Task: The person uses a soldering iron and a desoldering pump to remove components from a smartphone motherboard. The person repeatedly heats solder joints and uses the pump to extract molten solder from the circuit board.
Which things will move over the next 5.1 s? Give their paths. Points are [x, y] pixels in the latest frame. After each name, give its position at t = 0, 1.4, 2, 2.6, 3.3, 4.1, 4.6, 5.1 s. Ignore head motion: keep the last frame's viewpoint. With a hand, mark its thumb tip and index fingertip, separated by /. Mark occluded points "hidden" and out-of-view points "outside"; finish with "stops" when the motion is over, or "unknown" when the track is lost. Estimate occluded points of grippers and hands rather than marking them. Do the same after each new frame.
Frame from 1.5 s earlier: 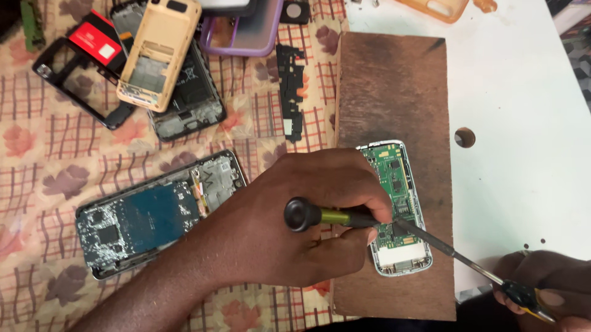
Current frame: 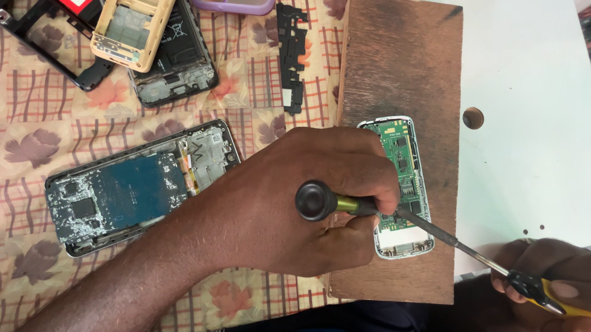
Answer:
right hand: [566, 284]/[533, 298] [541, 279]/[517, 284] [553, 280]/[530, 295] [554, 278]/[530, 294] [554, 278]/[529, 291] [554, 271]/[528, 286] [560, 275]/[530, 285] [558, 291]/[528, 289]

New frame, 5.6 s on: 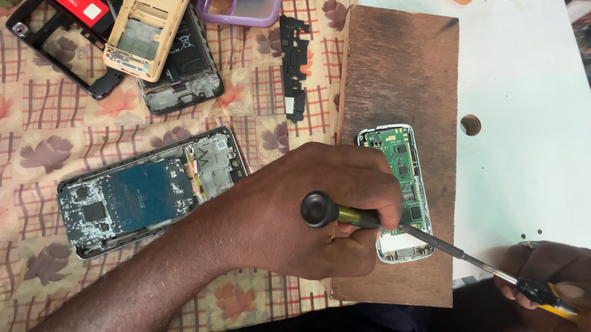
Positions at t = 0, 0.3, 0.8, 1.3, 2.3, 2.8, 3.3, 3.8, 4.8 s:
green and black screwdriver-like tool with round cap: [347, 215] [346, 214] [344, 215] [343, 216] [350, 222] [349, 223] [350, 220] [351, 229] [345, 227]
left hand: [371, 238]/[378, 225] [369, 238]/[375, 223] [367, 243]/[376, 226] [370, 245]/[382, 230] [380, 244]/[390, 226] [379, 247]/[387, 225] [376, 245]/[385, 224] stops
right hand: [560, 280]/[531, 295] [556, 286]/[527, 304] [588, 298]/[544, 298] [565, 287]/[541, 304] unknown

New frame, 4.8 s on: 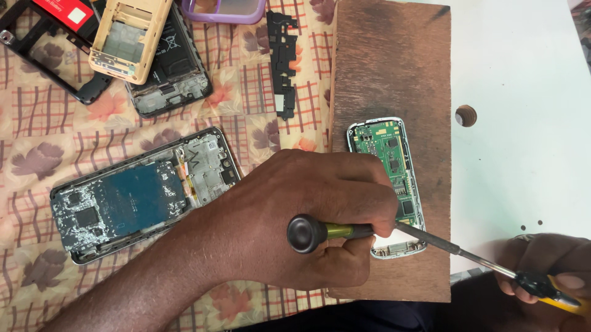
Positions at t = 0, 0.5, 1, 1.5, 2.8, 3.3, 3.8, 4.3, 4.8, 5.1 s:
soldering iron with yellow and black handle: [503, 270] [502, 272] [502, 272] [503, 272] [489, 266] stops
green and black screwdriver-like tool with round cap: [336, 231] [335, 231] [339, 229] [327, 215] [333, 216] stops
left hand: [366, 245]/[374, 230] [358, 243]/[370, 229] [368, 242]/[377, 229] [368, 243]/[366, 225] [364, 241]/[363, 223] [363, 247]/[360, 221] [362, 242]/[357, 219] [361, 238]/[359, 220] stops
right hand: [564, 277]/[542, 279] [561, 281]/[539, 292] [550, 275]/[526, 296] [555, 297]/[539, 290] [543, 284]/[531, 290] [529, 279]/[526, 275] [535, 266]/[529, 264] [529, 259]/[512, 268] [539, 263]/[521, 267] [534, 269]/[513, 277]

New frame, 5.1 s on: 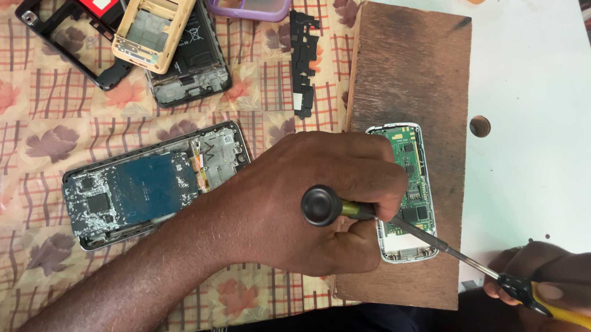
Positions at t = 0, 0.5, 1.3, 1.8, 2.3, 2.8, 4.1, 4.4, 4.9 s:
soldering iron with yellow and black handle: [495, 275] [498, 276] [500, 275] [505, 275] [508, 276] [507, 280] stops
green and black screwdriver-like tool with round cap: [347, 208] [355, 215] [351, 213] [350, 218] [354, 218] stops
right hand: [538, 282]/[516, 289] [546, 281]/[522, 292] [538, 279]/[517, 288] [540, 282]/[517, 294] [556, 285]/[527, 296] [555, 281]/[534, 296] [549, 297]/[528, 299] [553, 294]/[530, 300] [550, 288]/[525, 299]

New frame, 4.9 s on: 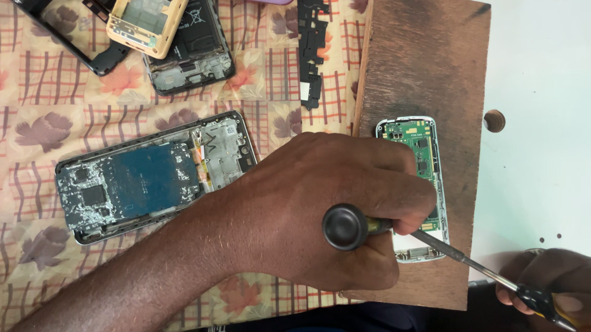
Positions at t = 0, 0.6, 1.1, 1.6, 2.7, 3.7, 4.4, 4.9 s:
soldering iron with yellow and black handle: [508, 284] [522, 279] [518, 278] [515, 282] [511, 283] [507, 284] [500, 287] [504, 289]
green and black screwdriver-like tool with round cap: [369, 225] [369, 228] [369, 228] [367, 226] [370, 224] [361, 216] [372, 214] [378, 215]
left hand: [375, 241]/[387, 228] [379, 241]/[390, 228] [378, 240]/[388, 229] [374, 238]/[385, 227] [380, 237]/[390, 228] [397, 224]/[409, 213] [417, 225]/[428, 201] [415, 230]/[425, 209]
right hand: [555, 289]/[528, 299] [536, 283]/[523, 296] [539, 291]/[518, 296] [537, 295]/[514, 295] [514, 281]/[505, 287] [532, 305]/[517, 302] [533, 294]/[518, 295] [536, 308]/[521, 303]

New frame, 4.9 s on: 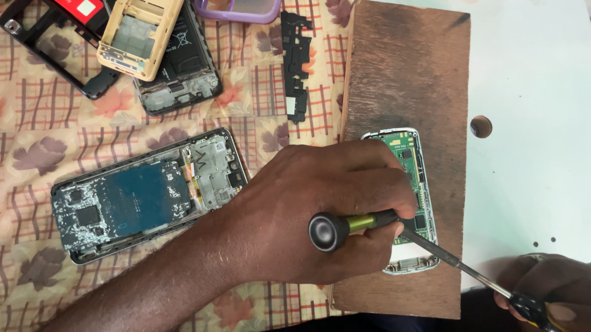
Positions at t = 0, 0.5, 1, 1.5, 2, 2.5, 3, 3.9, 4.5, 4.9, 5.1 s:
soldering iron with yellow and black handle: [502, 290] [528, 278] [526, 277] [526, 276] [530, 281] [527, 279] [527, 274] [508, 277] [505, 282] stops
green and black screwdriver-like tool with round cap: [357, 223] [355, 225] [358, 230] [354, 226] [354, 231] [355, 230] [355, 231] [342, 224] [341, 228] stops
left hand: [392, 236]/[399, 216] [391, 242]/[396, 217] [386, 241]/[392, 220] [387, 236]/[382, 216] [393, 226]/[390, 214] [387, 245]/[384, 217] [390, 240]/[390, 219] [381, 243]/[375, 224] [384, 245]/[383, 226] [384, 245]/[384, 227] [380, 243]/[380, 227]
right hand: [535, 308]/[520, 304] [553, 306]/[530, 306] [538, 295]/[528, 302] [526, 292]/[523, 303] [522, 290]/[522, 304] [520, 288]/[522, 302] [517, 289]/[519, 302] [526, 289]/[518, 298] [510, 290]/[508, 299] [511, 293]/[511, 306] [514, 294]/[506, 301]

